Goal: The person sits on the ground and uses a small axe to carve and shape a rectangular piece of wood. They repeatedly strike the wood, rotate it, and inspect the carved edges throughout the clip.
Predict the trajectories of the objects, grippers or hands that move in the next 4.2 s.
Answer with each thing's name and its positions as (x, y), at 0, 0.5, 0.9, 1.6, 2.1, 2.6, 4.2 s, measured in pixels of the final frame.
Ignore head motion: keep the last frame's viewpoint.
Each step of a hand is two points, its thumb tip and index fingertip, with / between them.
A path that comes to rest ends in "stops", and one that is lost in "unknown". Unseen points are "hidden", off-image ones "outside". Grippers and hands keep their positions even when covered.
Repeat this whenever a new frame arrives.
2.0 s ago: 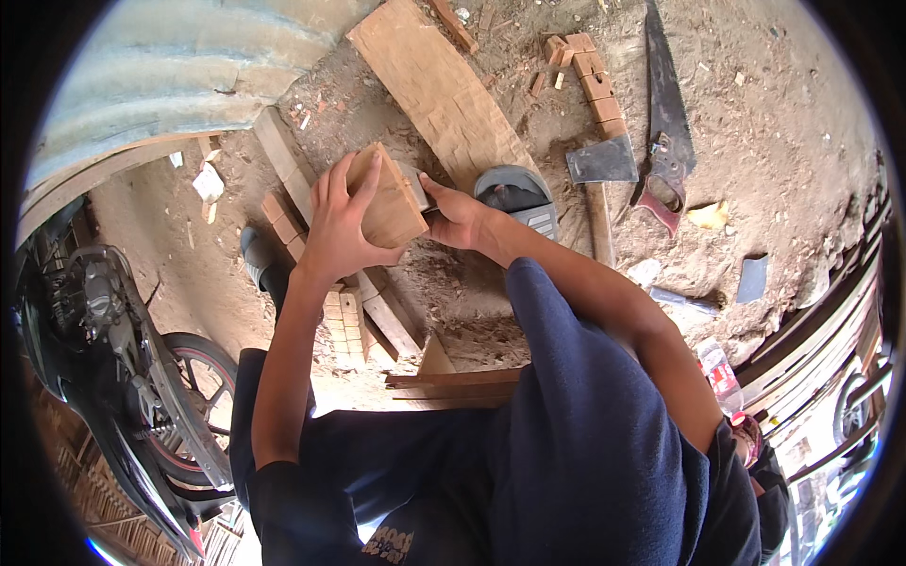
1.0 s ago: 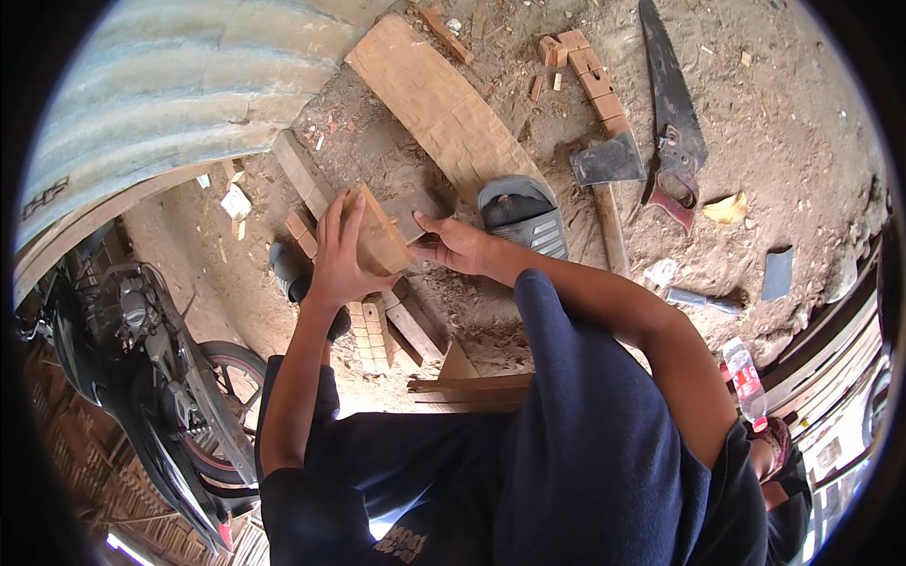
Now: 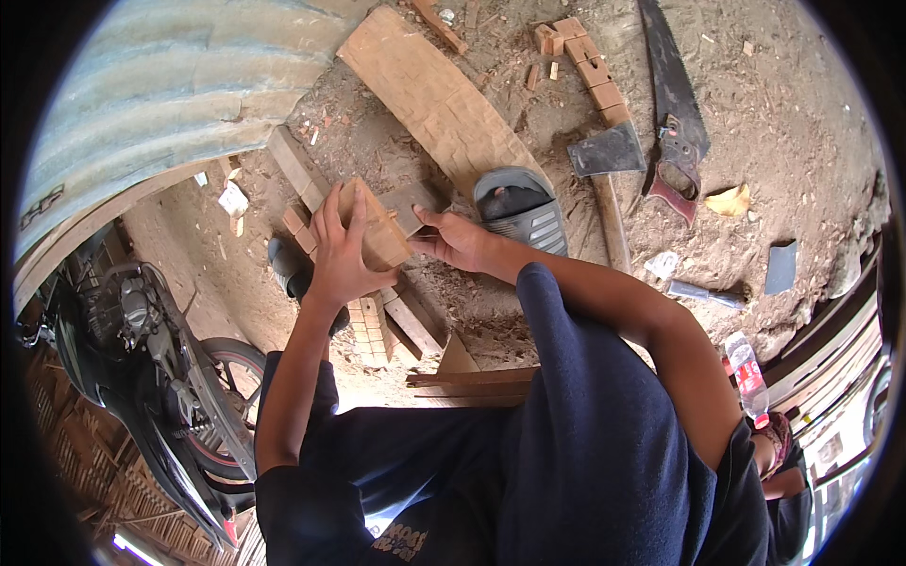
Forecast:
square wooden board with a nail: (378, 229) (377, 230) (377, 229) (376, 232) (386, 231) (389, 235) (379, 258)
left hand: (390, 266)/(359, 185) (388, 268)/(358, 188) (389, 268)/(356, 187) (387, 272)/(357, 187) (393, 275)/(367, 189) (400, 276)/(368, 191) (391, 269)/(369, 202)

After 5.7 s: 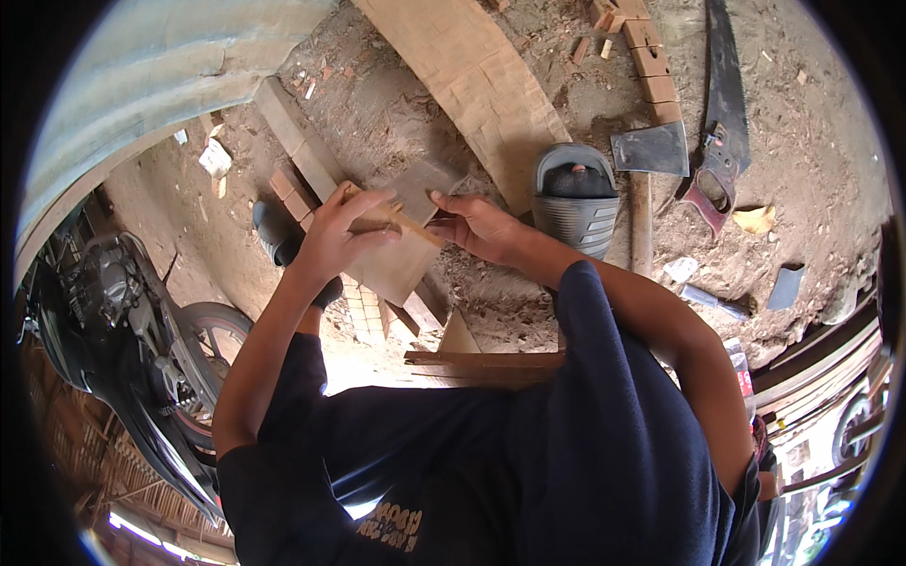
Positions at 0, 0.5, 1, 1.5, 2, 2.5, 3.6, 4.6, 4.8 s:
square wooden board with a nail: (391, 255) (387, 250) (392, 246) (400, 226) (405, 216) (407, 207) (409, 221) (382, 229) (379, 241)
small notched wooden block: (423, 190) (418, 183) (417, 185) hidden hidden hidden hidden (409, 172) (392, 100)
small axe with wooden handle: (643, 160) (643, 160) (643, 160) (659, 148) (570, 95) (472, 143) (518, 109) (591, 118) (662, 136)
left hand: (391, 241)/(387, 195) (388, 226)/(386, 188) (400, 217)/(397, 180) (411, 190)/(408, 156) (423, 176)/(412, 150) (431, 177)/(413, 147) (418, 208)/(404, 137) (390, 229)/(349, 160) (380, 234)/(336, 183)
right hand: (433, 191)/(419, 199) (431, 184)/(417, 194) (640, 198)/(673, 179) (641, 202)/(652, 191) (589, 191)/(586, 116) (527, 207)/(506, 166) (554, 195)/(550, 133) (601, 198)/(619, 155) (655, 193)/(657, 177)

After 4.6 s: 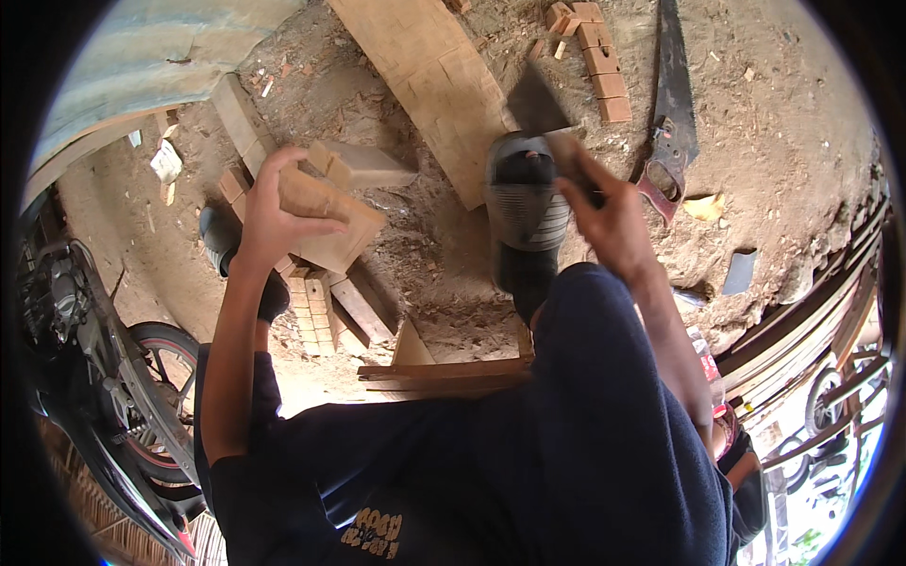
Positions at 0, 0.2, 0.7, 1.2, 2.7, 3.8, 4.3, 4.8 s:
square wooden board with a nail: (333, 226) (330, 238) (388, 252) (405, 215) (423, 236) (441, 207) (448, 106) (434, 89)
small notched wooden block: (362, 166) (351, 92) (351, 92) (351, 92) (351, 92) (351, 92) (365, 105) (337, 135)
small axe with wooden handle: (545, 110) (612, 131) (611, 142) (599, 140) stops
left hand: (340, 227)/(302, 153) (331, 232)/(289, 175) (380, 244)/(346, 163) (406, 218)/(333, 161) (462, 279)/(379, 271) (351, 117)/(385, 109) (374, 64)/(325, 71) (361, 157)/(316, 103)
right hand: (555, 187)/(571, 147) (607, 184)/(607, 171) (594, 187)/(613, 174) (429, 250)/(444, 180) (467, 273)/(462, 185) (495, 192)/(493, 175) (453, 82)/(507, 41) (393, 128)/(480, 47)

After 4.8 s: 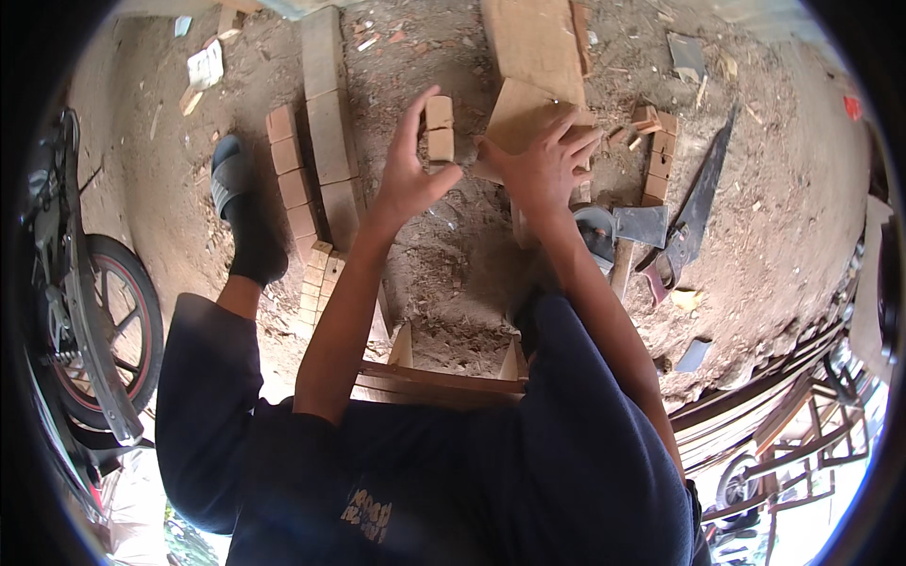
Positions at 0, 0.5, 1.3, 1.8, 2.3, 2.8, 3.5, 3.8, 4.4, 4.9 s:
square wooden board with a nail: (531, 130) (560, 143) (567, 200) (552, 193) (537, 196) (538, 205) (527, 209) (521, 210) stops
small notched wooden block: (439, 130) (434, 150) (514, 181) (511, 176) (490, 214) (494, 213) (479, 198) hidden hidden hidden
left hand: (450, 161)/(431, 88) (450, 186)/(439, 105) (510, 216)/(522, 139) (503, 213)/(522, 137) (529, 139)/(542, 144) (519, 107)/(535, 170) (508, 111)/(530, 169) (519, 131)/(544, 162) (501, 237)/(537, 147) (495, 236)/(513, 147)
right hand: (478, 145)/(583, 114) (523, 178)/(576, 86) (559, 258)/(549, 178) (555, 251)/(533, 168) (546, 249)/(518, 167) (547, 261)/(519, 180) (547, 269)/(506, 190) (540, 267)/(505, 183) (538, 267)/(498, 191) (536, 268)/(496, 196)

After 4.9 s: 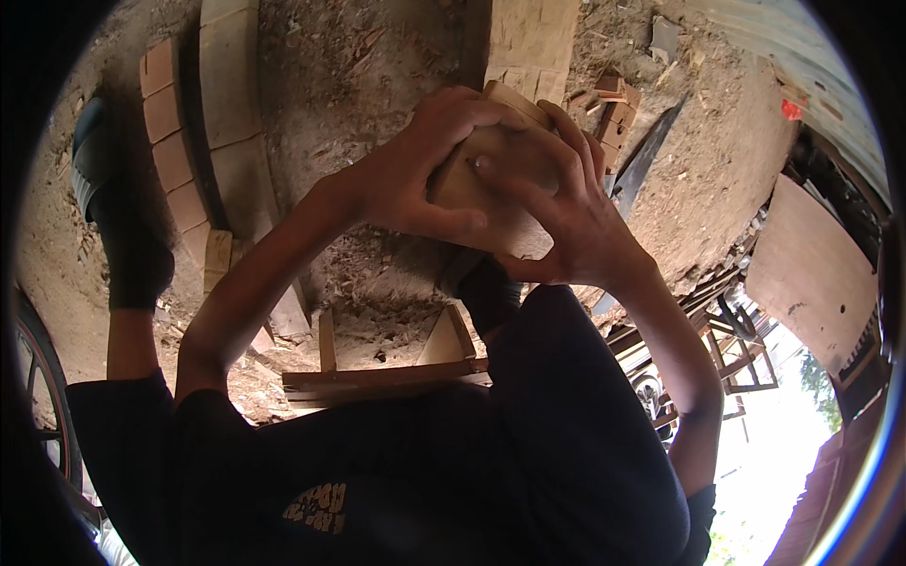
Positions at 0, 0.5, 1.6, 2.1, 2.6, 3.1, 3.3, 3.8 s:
square wooden board with a nail: (503, 191) (497, 193) (505, 205) (513, 210) (513, 205) (513, 203) (501, 212) (498, 221)
small axe with wooden handle: hidden hidden (600, 208) (600, 208) (590, 192) (669, 250) (576, 243) (548, 238)
left hand: (478, 224)/(515, 115) (475, 222)/(510, 143) (461, 242)/(506, 173) (457, 232)/(499, 170) (452, 225)/(493, 156) (454, 219)/(498, 157) (453, 224)/(498, 159) (464, 223)/(502, 164)
right hand: (505, 251)/(479, 172) (513, 257)/(480, 181) (482, 266)/(522, 169) (543, 240)/(607, 169) (554, 218)/(554, 214) (614, 266)/(623, 238) (550, 275)/(560, 250) (531, 276)/(543, 244)

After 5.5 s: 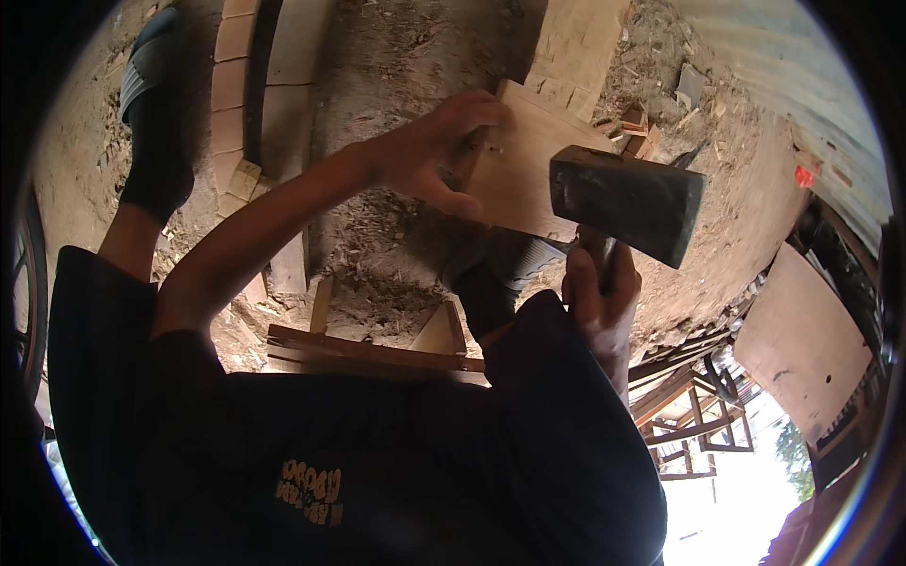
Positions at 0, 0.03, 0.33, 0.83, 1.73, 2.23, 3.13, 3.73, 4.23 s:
square wooden board with a nail: (531, 167) (529, 166) (523, 153) (539, 92) (541, 29) (530, 25) (528, 16) stops
small notched wooden block: hidden hidden (431, 120) (425, 81) (424, 52) stops
small axe with wooden handle: (620, 207) (616, 202) (609, 182) (629, 178) (606, 57) (599, 66) (586, 53) (589, 53) (596, 46)
left hand: (472, 216)/(510, 132) (473, 215)/(507, 130) (498, 208)/(516, 128) (506, 141)/(494, 71) (534, 85)/(518, 14) (538, 90)/(504, 13) stops
right hand: (578, 249)/(588, 225) (574, 246)/(580, 226) (568, 226)/(576, 200) (584, 220)/(583, 204) (580, 122)/(581, 131) (570, 134)/(573, 141) (568, 134)/(573, 133) (562, 139)/(574, 139) (576, 133)/(583, 137)

